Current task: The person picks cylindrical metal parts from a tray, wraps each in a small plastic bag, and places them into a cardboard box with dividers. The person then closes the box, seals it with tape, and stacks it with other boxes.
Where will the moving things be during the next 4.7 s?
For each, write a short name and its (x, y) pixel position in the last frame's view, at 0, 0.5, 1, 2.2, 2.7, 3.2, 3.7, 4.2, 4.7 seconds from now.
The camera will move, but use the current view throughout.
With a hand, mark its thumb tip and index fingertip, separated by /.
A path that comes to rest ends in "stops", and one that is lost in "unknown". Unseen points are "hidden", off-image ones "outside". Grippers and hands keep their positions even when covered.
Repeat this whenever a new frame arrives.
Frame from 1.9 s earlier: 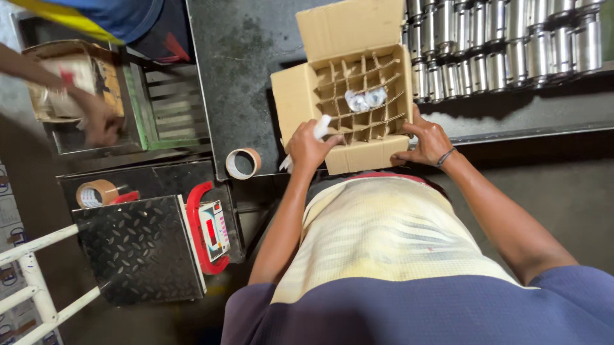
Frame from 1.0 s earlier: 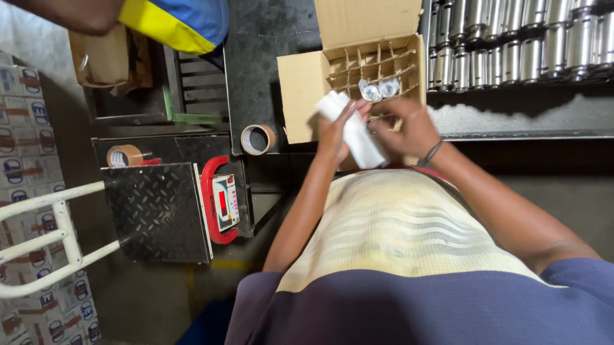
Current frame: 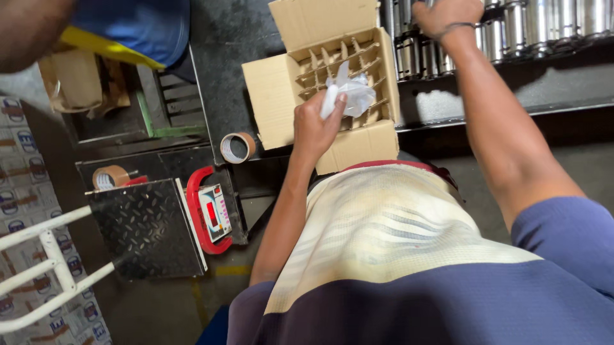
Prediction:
bundle of white plastic bags: (328, 103) (351, 132) (315, 150) (340, 105) (317, 102) (338, 96) (328, 126) (321, 150) (327, 129)
small clear plastic bag: (353, 93) (365, 110) (352, 66) (333, 69) stops
shiny metal cylinder: hidden (366, 110) (355, 65) (333, 69) stops
small clear plastic bag: hidden hidden hidden (366, 86) (349, 96) (365, 83) (363, 126) (337, 127) hidden
shiny metal cylinder: hidden hidden hidden hidden hidden (431, 21) (362, 123) (337, 127) hidden
left hand: (343, 96)/(337, 103) (365, 108)/(371, 109) (319, 121)/(319, 125) (363, 89)/(355, 83) (333, 99)/(325, 103) (353, 83)/(346, 87) (334, 99)/(341, 99) (333, 122)/(323, 107) (326, 101)/(319, 92)

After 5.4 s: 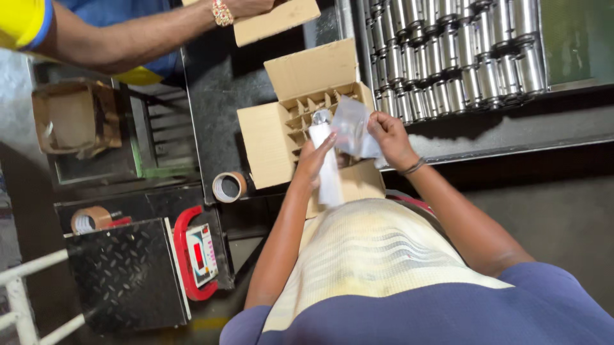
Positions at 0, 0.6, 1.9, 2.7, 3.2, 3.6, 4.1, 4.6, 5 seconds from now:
bundle of white plastic bags: (326, 163) (299, 143) (291, 193) (288, 179) (324, 138) (301, 149) (308, 149) (300, 142) (314, 137)
small clear plastic bag: (355, 127) (312, 137) (308, 167) hidden hidden hidden hidden hidden hidden
small clear plastic bag: hidden hidden hidden hidden (338, 139) (359, 104) (341, 124) (320, 146) (336, 134)
shiny metal cylinder: hidden hidden hidden hidden hidden hidden hidden (404, 60) (407, 78)
left hand: (335, 139)/(334, 136) (311, 140)/(305, 141) (284, 173)/(286, 166) (285, 156)/(289, 152) (332, 141)/(328, 142) (318, 141)/(314, 148) (327, 144)/(323, 141) (310, 139)/(306, 139) (326, 132)/(319, 139)
right hand: (361, 126)/(362, 131) (379, 82)/(400, 69) (298, 169)/(298, 165) (295, 159)/(295, 150) (350, 153)/(347, 135) (367, 117)/(369, 98) (351, 141)/(348, 110) (393, 77)/(412, 70) (397, 90)/(418, 78)

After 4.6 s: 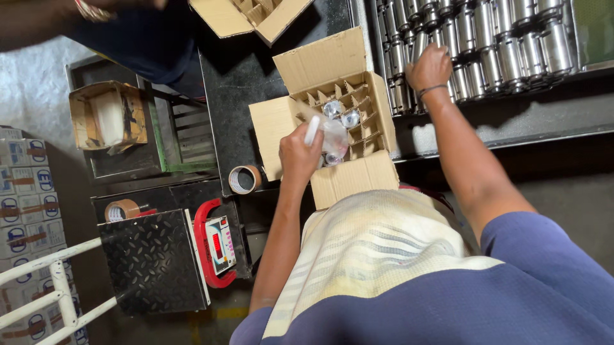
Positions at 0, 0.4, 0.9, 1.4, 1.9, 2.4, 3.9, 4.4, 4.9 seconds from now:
bundle of white plastic bags: (311, 133) (324, 128) (338, 127) (299, 170) (302, 171) (306, 162) (327, 152) (327, 155) (332, 155)
small clear plastic bag: (332, 137) (346, 125) (352, 121) (360, 139) (351, 159) stops
shiny metal cylinder: (420, 46) (423, 65) (374, 133) (367, 143) (351, 159) stops
left hand: (320, 129)/(316, 129) (335, 121)/(329, 129) (348, 122)/(347, 118) (322, 150)/(313, 157) (324, 155)/(312, 163) (313, 147)/(309, 156) (339, 151)/(334, 147) (342, 152)/(337, 152) (347, 152)/(342, 153)
right hand: (409, 64)/(429, 56) (412, 77)/(436, 63) (388, 140)/(384, 138) (373, 161)/(374, 144) (351, 163)/(360, 152) (384, 172)/(389, 155) (410, 144)/(428, 108) (403, 148)/(426, 108) (388, 166)/(402, 126)

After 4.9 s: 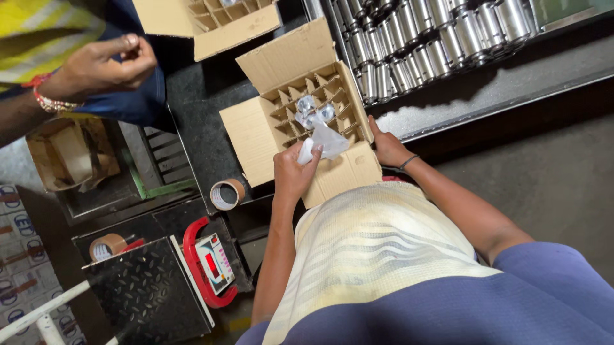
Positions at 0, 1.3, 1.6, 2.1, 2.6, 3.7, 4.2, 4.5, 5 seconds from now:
bundle of white plastic bags: (305, 152) (309, 156) (309, 154) (309, 147) (321, 137) (295, 180) (320, 135) (303, 135) (336, 137)
small clear plastic bag: (328, 140) (333, 141) (333, 136) (338, 124) (344, 117) (307, 131) (308, 134) (308, 136) (308, 140)
shiny metal cylinder: hidden hidden hidden hidden (422, 89) (309, 132) (309, 135) (308, 137) (308, 140)
small clear plastic bag: hidden hidden hidden hidden hidden hidden (331, 130) (327, 130) (346, 113)
left hand: (319, 147)/(315, 149) (326, 148)/(318, 157) (325, 144)/(318, 152) (324, 141)/(319, 143) (336, 129)/(331, 133) (290, 161)/(294, 153) (332, 130)/(329, 132) (321, 135)/(320, 132) (351, 134)/(348, 125)
right hand: (366, 153)/(372, 110) (379, 138)/(398, 96) (381, 134)/(395, 90) (385, 124)/(394, 99) (437, 87)/(433, 99) (307, 142)/(316, 130) (356, 139)/(354, 118) (430, 83)/(450, 67) (385, 122)/(386, 129)

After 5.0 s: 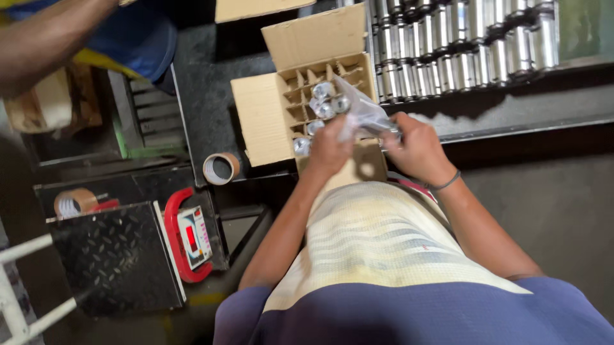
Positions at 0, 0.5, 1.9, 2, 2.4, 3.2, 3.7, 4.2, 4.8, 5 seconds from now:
bundle of white plastic bags: (345, 130) (297, 162) (309, 122) (315, 125) (344, 137) (315, 160) (266, 173) (290, 170) (333, 150) (309, 123)
small clear plastic bag: (361, 107) (308, 107) (334, 141) (334, 141) hidden hidden hidden hidden hidden hidden
shiny metal cylinder: (378, 124) (314, 112) (334, 141) (334, 141) hidden hidden hidden hidden hidden hidden
small clear plastic bag: hidden hidden (332, 117) (339, 116) (340, 97) (331, 140) (294, 117) (300, 121) stops
shiny metal cylinder: hidden hidden hidden hidden (360, 111) (329, 140) (294, 117) (300, 121) stops
small clear plastic bag: hidden hidden hidden hidden hidden hidden hidden hidden (354, 149) (337, 124)
left hand: (362, 129)/(360, 120) (285, 132)/(292, 142) (328, 123)/(323, 127) (330, 123)/(327, 129) (343, 132)/(348, 128) (323, 153)/(323, 159) (256, 147)/(261, 150) (290, 149)/(291, 141) (345, 132)/(342, 127) (326, 123)/(320, 122)
right hand: (397, 125)/(394, 132) (318, 121)/(315, 107) (433, 99)/(456, 84) (444, 87)/(468, 81) (383, 119)/(377, 129) (327, 131)/(325, 127) (288, 130)/(286, 119) (297, 131)/(294, 126) (355, 143)/(351, 116) (425, 83)/(452, 47)

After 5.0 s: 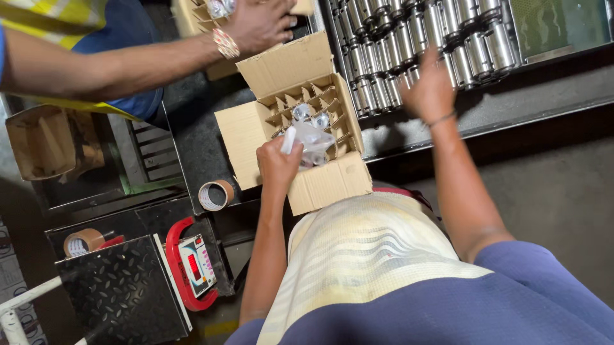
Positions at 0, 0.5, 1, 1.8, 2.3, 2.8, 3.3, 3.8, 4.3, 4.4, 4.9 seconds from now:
bundle of white plastic bags: (288, 142) (315, 142) (282, 185) (319, 139) (298, 137) (302, 161) (274, 190) (260, 139) (263, 147) (263, 165) (304, 169)
small clear plastic bag: (313, 140) (313, 126) (277, 122) (272, 119) stops
shiny metal cylinder: hidden (339, 133) (280, 121) (272, 119) stops
small clear plastic bag: hidden hidden hidden (333, 148) (322, 132) (335, 158) (288, 151) (294, 146) (287, 142) (288, 141) hidden
shiny metal cylinder: hidden hidden hidden hidden (406, 39) (339, 158) (291, 152) (299, 144) (288, 144) (289, 142) hidden
left hand: (304, 140)/(299, 140) (323, 139)/(319, 131) (272, 160)/(277, 165) (327, 138)/(324, 139) (311, 130)/(306, 133) (310, 140)/(314, 140) (266, 162)/(271, 170) (277, 119)/(277, 104) (274, 128)/(261, 116) (266, 136)/(260, 127) (289, 154)/(292, 146)
right hand: (398, 91)/(418, 55) (359, 122)/(360, 131) (288, 125)/(279, 111) (333, 153)/(330, 127) (402, 54)/(412, 64) (340, 141)/(330, 141) (292, 143)/(292, 138) (302, 144)/(300, 135) (289, 151)/(288, 141) (287, 153)/(289, 144) (299, 149)/(299, 139)

